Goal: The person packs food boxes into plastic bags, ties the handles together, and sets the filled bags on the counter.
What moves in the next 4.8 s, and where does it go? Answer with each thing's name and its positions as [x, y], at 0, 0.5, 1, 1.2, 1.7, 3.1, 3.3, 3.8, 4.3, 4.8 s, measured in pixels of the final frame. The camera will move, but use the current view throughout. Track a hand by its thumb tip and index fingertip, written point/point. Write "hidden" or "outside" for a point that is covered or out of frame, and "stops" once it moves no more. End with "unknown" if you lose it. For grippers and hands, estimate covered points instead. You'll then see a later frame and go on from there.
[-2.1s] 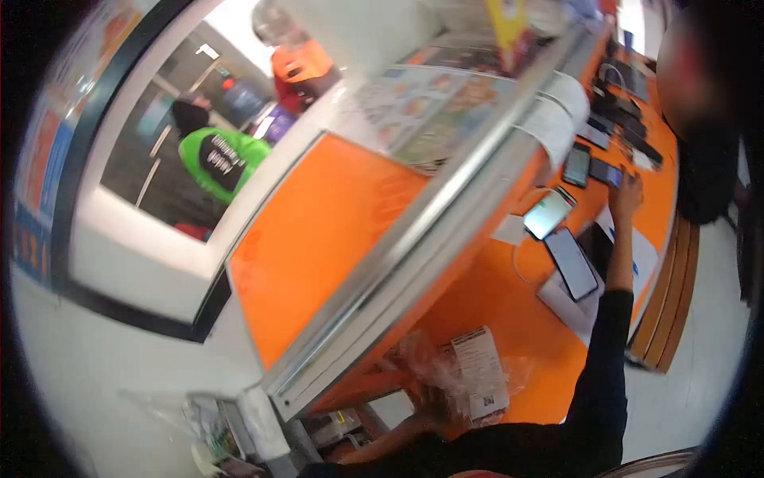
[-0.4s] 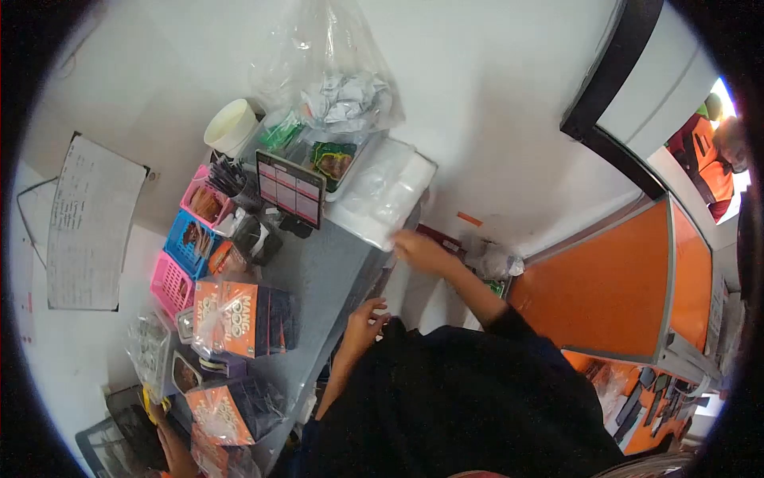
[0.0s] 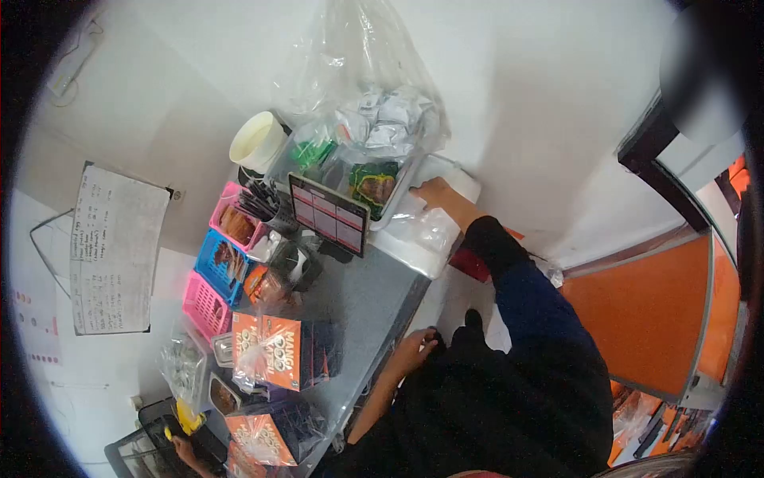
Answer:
small clear plastic bag: hidden [430, 214] [538, 261] [581, 285] [571, 286] [372, 366] [360, 405] [335, 466] outside outside
left hand: [436, 343]/[434, 331] [434, 243]/[418, 218] [490, 219]/[509, 200] [512, 212]/[563, 214] [530, 277]/[525, 280] [378, 388]/[375, 383] [364, 426]/[363, 423] [360, 465]/[346, 465] outside outside
right hand: [422, 202]/[419, 197] [424, 188]/[423, 190] [598, 267]/[582, 257] [614, 284]/[603, 278] [625, 265]/[624, 268] [401, 326]/[386, 305] [380, 382]/[372, 371] [366, 470]/[353, 468] outside outside

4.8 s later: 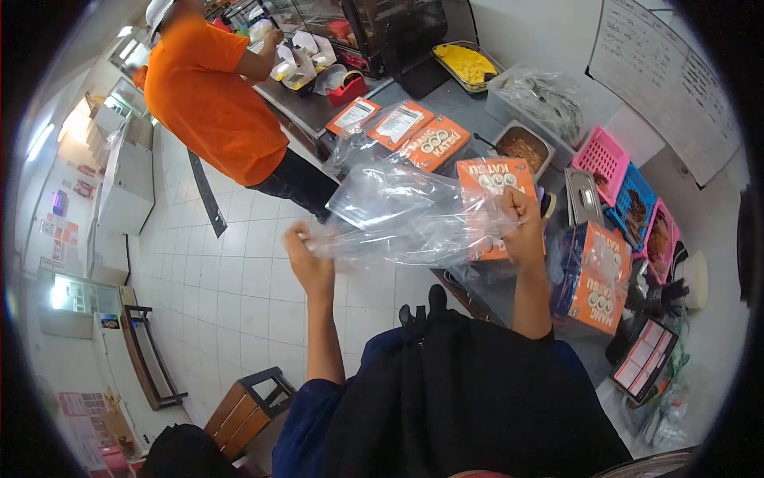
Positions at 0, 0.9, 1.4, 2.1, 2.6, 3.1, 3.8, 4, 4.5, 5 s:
small clear plastic bag: [406, 221] [338, 226] [357, 220] [318, 244] [356, 225] [528, 407] [554, 389] [560, 385] [574, 375] [588, 377]
orange food box with white label: [355, 116] hidden hidden [351, 109] [430, 82] [643, 414] [596, 474] [618, 446] [597, 370] [589, 380]
left hand: [319, 231]/[311, 227] [291, 237]/[282, 225] [321, 233]/[317, 223] [302, 256]/[296, 257] [348, 233]/[351, 238] [516, 411]/[522, 413] [570, 360]/[573, 357] [576, 343]/[577, 340] [589, 332]/[590, 337] [585, 345]/[587, 336]
right hand: [488, 211]/[509, 220] [369, 212]/[372, 218] [362, 119]/[358, 109] [375, 117]/[342, 102] [459, 126]/[449, 59] [611, 438]/[668, 393] [583, 477]/[643, 442] [597, 457]/[656, 418] [572, 388]/[612, 363] [572, 399]/[594, 365]

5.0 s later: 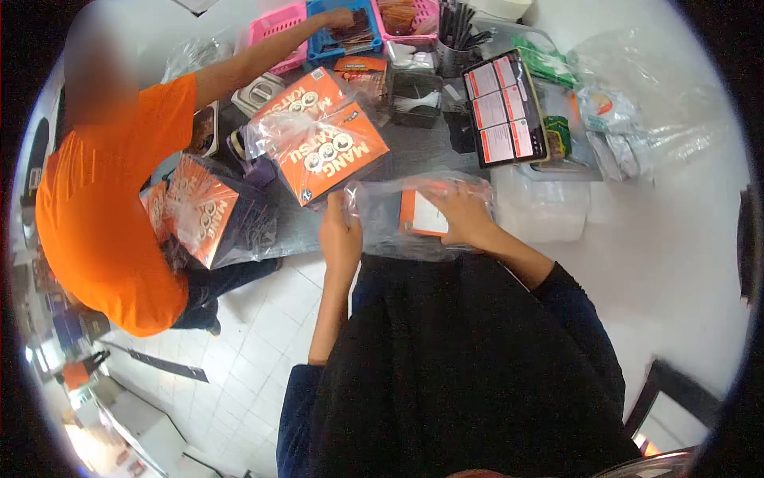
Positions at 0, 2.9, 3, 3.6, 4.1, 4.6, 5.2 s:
small clear plastic bag: [412, 217] hidden [399, 176] [405, 174] [402, 186] [400, 176] [395, 169]

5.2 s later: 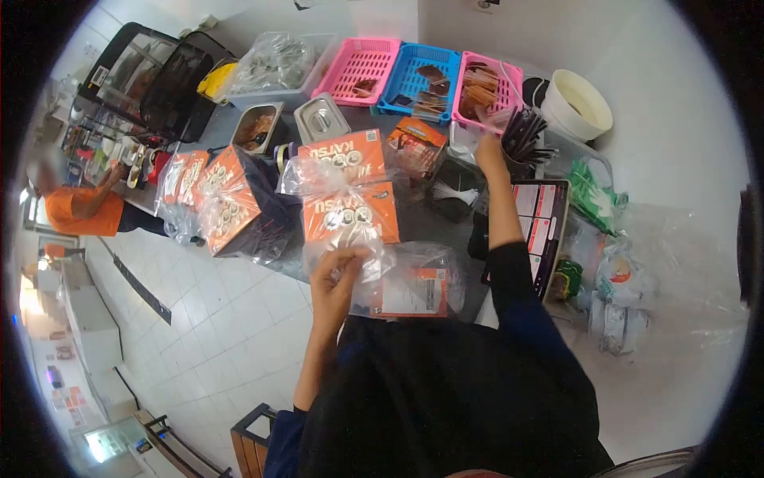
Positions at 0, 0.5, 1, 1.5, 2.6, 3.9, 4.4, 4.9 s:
small clear plastic bag: [388, 272] [380, 254] [409, 285] [427, 302] [402, 328] [418, 303] [398, 289] [401, 288]
orange food box with white label: [409, 292] [409, 292] [412, 293] [432, 305] [395, 311] [409, 316] [399, 298] [399, 298]
left hand: [357, 262]/[358, 249] [349, 263]/[322, 239] [364, 297]/[352, 289] [387, 321]/[383, 310] [460, 374]/[469, 327] [400, 294]/[394, 281] [391, 294]/[395, 292] [394, 302]/[399, 296]
right hand: [480, 139]/[482, 132] [405, 226]/[404, 205] [418, 263]/[423, 257] [403, 281]/[408, 283] [400, 308]/[405, 284] [447, 267]/[441, 263] [461, 190]/[460, 186] [474, 182]/[474, 181]

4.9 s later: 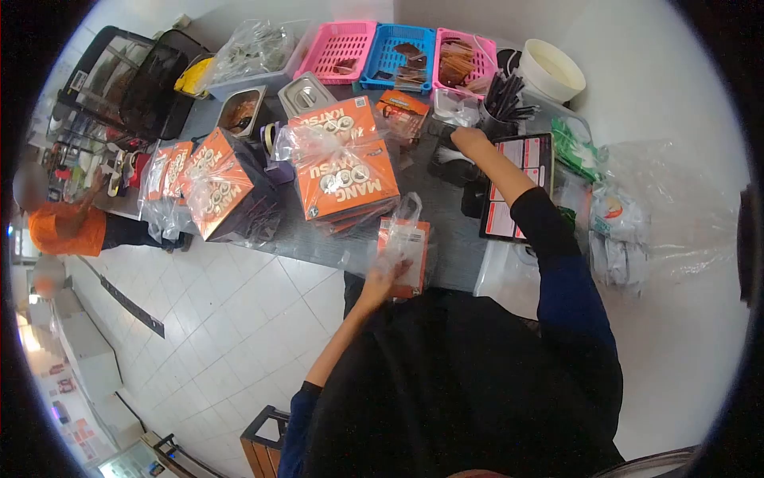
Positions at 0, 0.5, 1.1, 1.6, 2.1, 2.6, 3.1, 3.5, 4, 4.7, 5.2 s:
small clear plastic bag: [402, 249] [406, 262] [402, 255] [408, 247] [410, 242] [407, 241] [402, 241] [396, 252] [407, 240] [419, 237] [419, 237]
left hand: [397, 262]/[401, 257] [390, 269]/[398, 258] [393, 252]/[391, 248] [403, 253]/[395, 247] [413, 265]/[411, 260] [412, 265]/[409, 262] [414, 263]/[410, 255] [397, 262]/[391, 249] [405, 258]/[383, 249] [321, 284]/[320, 276] [195, 307]/[196, 304]
right hand: [461, 143]/[460, 142] [471, 139]/[471, 133] [414, 260]/[412, 255] [414, 262]/[417, 258] [422, 257]/[420, 253] [422, 257]/[420, 252] [421, 257]/[419, 252] [446, 233]/[445, 229] [592, 457]/[560, 470] [263, 383]/[251, 396] [188, 336]/[193, 333]

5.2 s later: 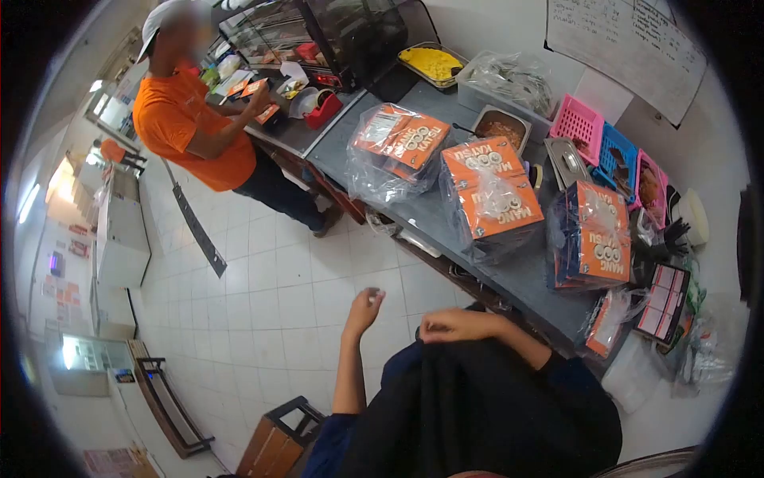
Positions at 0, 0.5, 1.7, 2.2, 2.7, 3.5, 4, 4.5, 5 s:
orange Mang Katsu food box: hidden hidden [297, 88] [329, 133] [325, 51] [406, 142] [363, 138] [376, 123] [406, 124]
large clear plastic bag of food boxes: [396, 151] [396, 151] [378, 132] [378, 134] [349, 96] [347, 100] [339, 81] [338, 78] [329, 83]
left hand: [384, 292]/[376, 289] [354, 183]/[354, 169] [306, 104]/[321, 101] [338, 147]/[320, 125] [332, 73]/[322, 39] [313, 112]/[309, 109] [316, 87]/[320, 76] [330, 92]/[334, 84] [341, 113]/[347, 103]
right hand: [431, 334]/[431, 331] [387, 208]/[387, 203] [381, 148]/[395, 133] [362, 149]/[368, 144] [370, 78]/[385, 77] [437, 142]/[442, 142] [380, 137]/[379, 145] [397, 113]/[391, 119] [419, 119]/[430, 113]

